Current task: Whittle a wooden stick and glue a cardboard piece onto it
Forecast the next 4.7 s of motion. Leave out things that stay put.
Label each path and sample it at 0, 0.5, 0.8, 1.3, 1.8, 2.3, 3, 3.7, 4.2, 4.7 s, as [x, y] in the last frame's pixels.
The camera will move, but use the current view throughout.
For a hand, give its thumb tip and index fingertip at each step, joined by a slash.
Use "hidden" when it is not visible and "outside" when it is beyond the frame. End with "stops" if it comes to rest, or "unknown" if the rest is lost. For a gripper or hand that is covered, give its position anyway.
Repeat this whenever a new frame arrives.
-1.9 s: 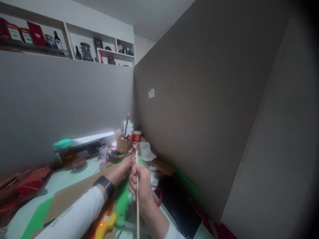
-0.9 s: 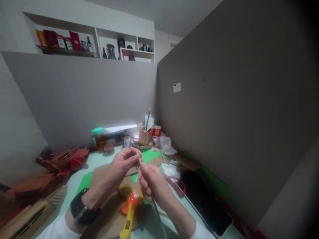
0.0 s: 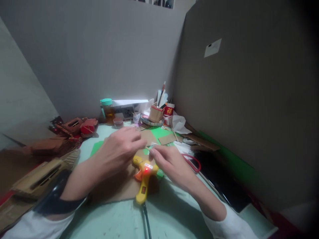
thin wooden stick: [167, 153] [175, 157] [173, 156] [174, 154] [173, 152] [172, 158] [172, 160] [173, 156] stops
left hand: [136, 144]/[143, 150] [147, 148]/[141, 154] [141, 151]/[141, 158] [140, 152]/[143, 159] [140, 160]/[146, 161] [141, 158]/[144, 160] [145, 163]/[141, 161] [139, 159]/[135, 161] [145, 154]/[142, 157] [148, 152]/[144, 153]
right hand: [151, 150]/[152, 164] [157, 155]/[155, 159] [159, 156]/[156, 158] [160, 155]/[156, 158] [157, 158]/[153, 159] [154, 159]/[151, 159] [149, 163]/[151, 161] [150, 157]/[152, 161] [155, 156]/[154, 158] [156, 153]/[155, 155]

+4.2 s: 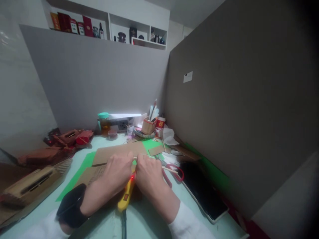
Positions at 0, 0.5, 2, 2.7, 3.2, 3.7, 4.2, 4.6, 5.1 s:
thin wooden stick: [157, 165] [158, 164] [146, 168] [148, 178] [144, 174] [125, 213] [128, 196] [140, 182] [129, 190]
left hand: [131, 163]/[128, 166] [134, 161]/[131, 162] [123, 162]/[126, 169] [129, 160]/[132, 170] [112, 166]/[120, 172] [76, 215]/[75, 235] [109, 183]/[96, 209] [106, 179]/[106, 189] [107, 190]/[94, 208]
right hand: [140, 165]/[139, 166] [141, 162]/[141, 164] [130, 157]/[136, 169] [136, 155]/[137, 170] [132, 168]/[127, 172] [114, 225]/[106, 232] [106, 192]/[105, 220] [128, 184]/[122, 189] [109, 190]/[112, 209]

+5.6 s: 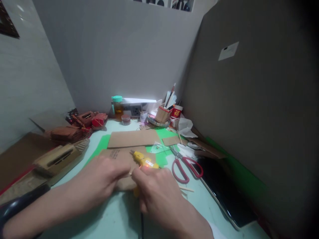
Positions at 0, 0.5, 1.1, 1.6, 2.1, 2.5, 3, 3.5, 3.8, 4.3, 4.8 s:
thin wooden stick: [162, 182] [150, 158] [161, 161] [146, 176] [105, 170] [95, 160] [91, 158] [104, 156] [114, 149] [138, 141] [143, 139]
red-handled scissors: [184, 163] [184, 163] [184, 163] [184, 163] [182, 161] [180, 162] [180, 153] [171, 150] [174, 151] [171, 159] [169, 159]
left hand: [119, 177]/[115, 183] [145, 167]/[139, 181] [147, 167]/[141, 186] unknown
right hand: [147, 190]/[138, 188] [146, 157]/[146, 161] [152, 152]/[157, 164] [148, 153]/[134, 159] [181, 161]/[180, 158] [182, 163]/[184, 164] [176, 153]/[177, 144] [168, 151]/[168, 148] [172, 158]/[159, 147] [165, 170]/[158, 156] [166, 172]/[157, 151]

